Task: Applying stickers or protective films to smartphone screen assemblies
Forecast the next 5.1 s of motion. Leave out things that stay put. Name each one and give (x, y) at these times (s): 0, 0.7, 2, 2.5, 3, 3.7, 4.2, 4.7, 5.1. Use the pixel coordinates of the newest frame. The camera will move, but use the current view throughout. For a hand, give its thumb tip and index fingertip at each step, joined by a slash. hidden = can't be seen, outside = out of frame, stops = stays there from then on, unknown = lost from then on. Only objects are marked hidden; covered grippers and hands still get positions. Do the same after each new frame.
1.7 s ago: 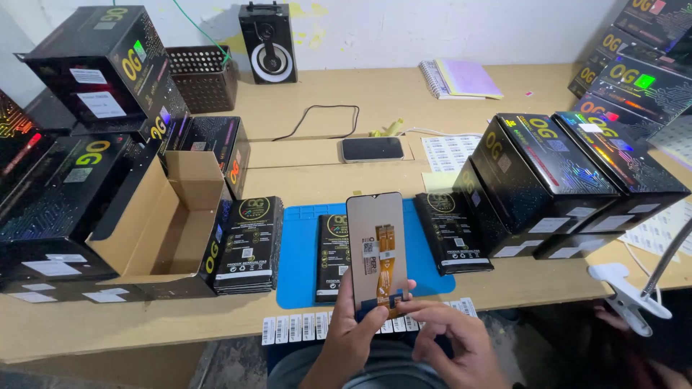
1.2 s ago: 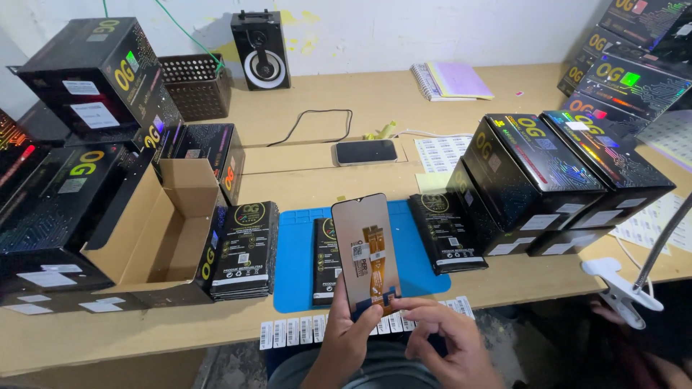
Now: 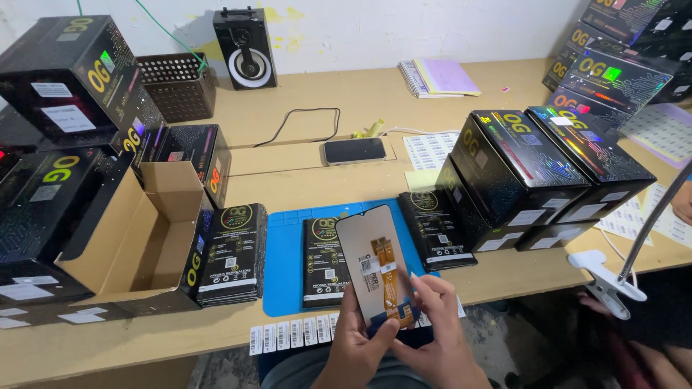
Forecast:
smartphone screen assembly with orange flex cable: (377, 268) (374, 269) (372, 270) (371, 272) (367, 271) (377, 276) (385, 284) (381, 282) (378, 279)
left hand: (397, 316)/(371, 270) (391, 315)/(365, 271) (387, 319)/(350, 273) (389, 321)/(350, 273) (398, 320)/(364, 271) (395, 327)/(371, 268) (399, 339)/(385, 277) (400, 335)/(374, 273) (398, 335)/(354, 278)
right hand: (390, 340)/(411, 276) (395, 335)/(408, 283) (397, 341)/(401, 294) (394, 342)/(401, 295) (379, 341)/(400, 287) (414, 342)/(412, 325) (423, 345)/(425, 346) (424, 327)/(417, 328) (411, 309)/(412, 270)

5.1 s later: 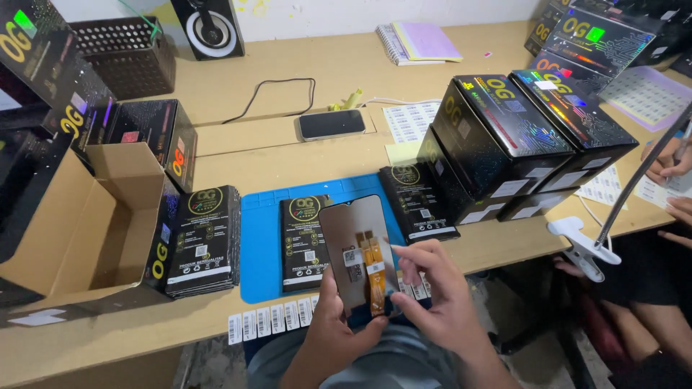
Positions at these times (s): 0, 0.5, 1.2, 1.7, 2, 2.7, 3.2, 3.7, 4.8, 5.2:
smartphone screen assembly with orange flex cable: (360, 259) (357, 253) (350, 258) (351, 255) (342, 254) (328, 253) (389, 272) (395, 268) (370, 249) (342, 227)
left hand: (382, 315)/(336, 259) (376, 298)/(348, 248) (375, 335)/(329, 261) (372, 306)/(343, 254) (363, 301)/(332, 252) (358, 301)/(320, 252) (382, 314)/(380, 269) (358, 319)/(350, 269) (370, 311)/(368, 288) (350, 293)/(349, 297)
right hand: (395, 291)/(395, 251) (390, 313)/(385, 310) (375, 336)/(378, 313) (382, 327)/(381, 300) (376, 311)/(392, 240) (381, 295)/(381, 257) (391, 307)/(375, 273) (409, 285)/(393, 275) (376, 272)/(375, 268) outside

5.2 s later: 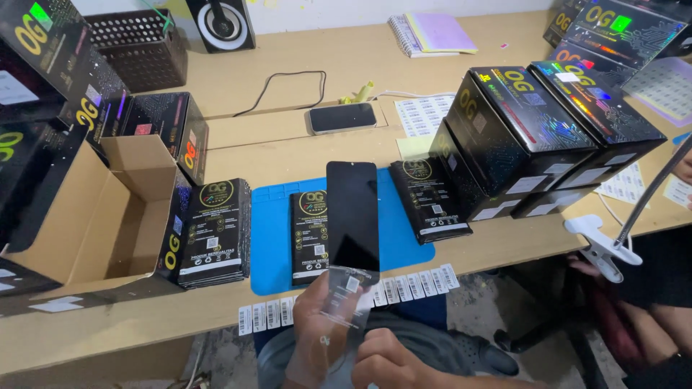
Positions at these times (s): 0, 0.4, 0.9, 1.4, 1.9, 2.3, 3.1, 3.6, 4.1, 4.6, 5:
smartphone screen assembly with orange flex cable: (353, 219) (318, 209) (318, 210) (322, 212) (371, 228) (387, 234) (381, 235) (368, 229) (378, 232) stops
left hand: (361, 287)/(360, 291) (333, 262)/(333, 281) (332, 266)/(328, 248) (331, 269)/(324, 242) (360, 291)/(363, 271) (370, 295)/(376, 275) (368, 295)/(371, 274) (360, 295)/(355, 264) (370, 299)/(359, 268) stops
right hand: outside/(357, 387) outside (429, 366)/(426, 360) (455, 272)/(454, 274) (451, 202)/(452, 200) (445, 179)/(448, 179) (400, 313)/(369, 264) (410, 274)/(388, 264) (376, 281)/(368, 268) (395, 266)/(378, 276) (410, 256)/(371, 261)

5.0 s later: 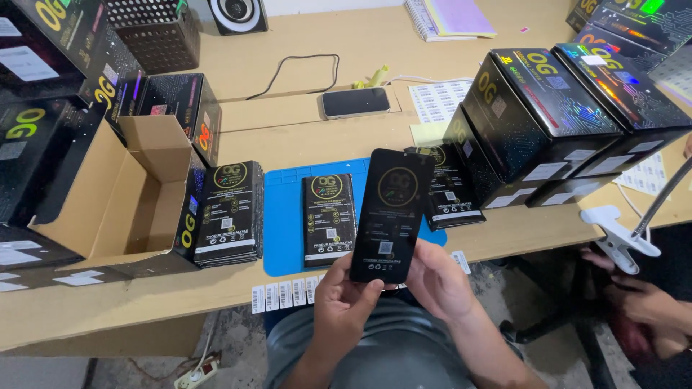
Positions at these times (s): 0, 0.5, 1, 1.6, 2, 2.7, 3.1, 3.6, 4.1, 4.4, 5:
smartphone screen assembly with orange flex cable: (393, 217) (402, 220) (410, 224) (413, 228) (409, 225) (391, 220) (395, 223) (415, 230) (437, 241) (442, 237) (407, 239)
left hand: (382, 282)/(375, 253) (388, 287)/(380, 254) (395, 290)/(387, 258) (397, 290)/(391, 259) (393, 286)/(386, 254) (384, 283)/(373, 254) (376, 285)/(370, 250) (361, 276)/(355, 233) (369, 251)/(380, 241) (349, 245)/(385, 233) (387, 290)/(381, 242)
right hand: (421, 241)/(381, 245) (413, 253)/(398, 238) (421, 247)/(406, 229) (432, 224)/(414, 219) (438, 223)/(415, 210) (427, 232)/(404, 221) (402, 257)/(390, 252) (400, 256)/(393, 258) (405, 257)/(407, 231) (413, 254)/(410, 240) (385, 272)/(383, 255)

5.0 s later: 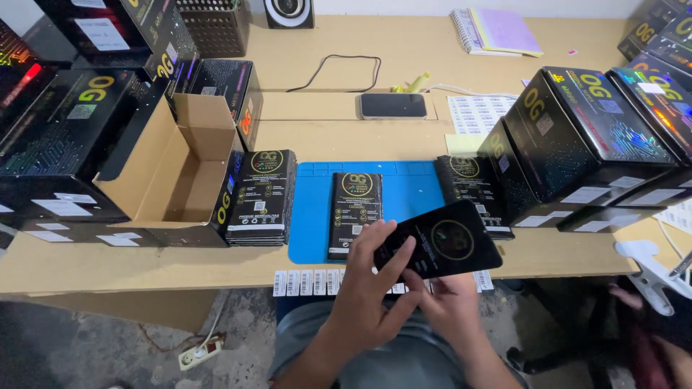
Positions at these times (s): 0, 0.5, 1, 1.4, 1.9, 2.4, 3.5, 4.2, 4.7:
smartphone screen assembly with orange flex cable: (438, 244) (364, 231) (359, 230) (373, 239) (402, 264) (406, 265) (394, 254) (400, 255) (475, 263)
white barcode sticker: (484, 280) (484, 280) (484, 280) (531, 283) (417, 250) (418, 253) (396, 230) (403, 236) hidden
left hand: (415, 290)/(415, 242) (366, 270)/(378, 234) (368, 306)/(377, 229) (377, 311)/(396, 244) (397, 330)/(409, 277) (393, 319)/(414, 264) (386, 324)/(420, 259) (404, 313)/(414, 262) (444, 311)/(462, 255)
right hand: (408, 274)/(408, 258) (413, 320)/(411, 263) (519, 309)/(490, 289) (579, 311)/(536, 294) (404, 255)/(440, 269) (406, 262)/(449, 266) (452, 335)/(459, 331) (458, 343)/(438, 296) (447, 294)/(463, 316)

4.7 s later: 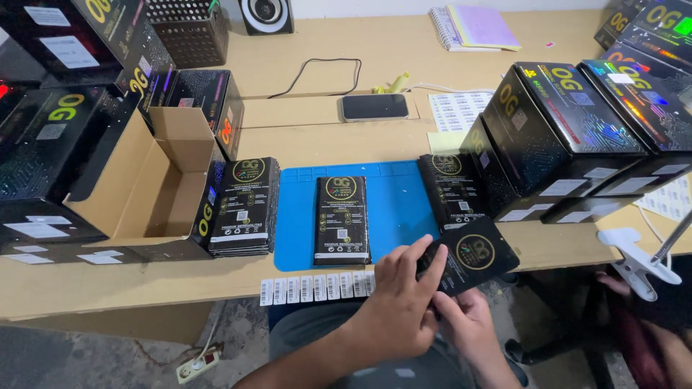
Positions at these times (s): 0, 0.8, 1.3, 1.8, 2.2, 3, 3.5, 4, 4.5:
smartphone screen assembly with orange flex cable: (460, 259) (497, 257) (504, 253) (487, 269) (479, 265) hidden hidden hidden hidden
black OG packaging sleeve: (342, 220) (347, 237) (351, 272) (347, 331) (373, 325) (380, 268) (458, 196) stops
black OG packaging sleeve: (244, 203) (244, 203) (244, 203) (244, 203) (244, 203) (244, 203) (244, 203) (241, 213) (308, 258)
left hand: (429, 310)/(443, 253) (346, 271)/(361, 224) (358, 302)/(355, 231) (356, 353)/(354, 295) (395, 363)/(370, 284) (381, 321)/(338, 243) (278, 282)/(274, 251) (267, 269)/(261, 247) (282, 322)/(283, 320)
right hand: (435, 292)/(452, 313) (484, 279)/(484, 259) (502, 274)/(499, 250) (482, 298)/(476, 282) (456, 299)/(452, 283) (407, 314)/(403, 284) (480, 242)/(484, 207) (479, 237)/(493, 206) (465, 300)/(451, 280)

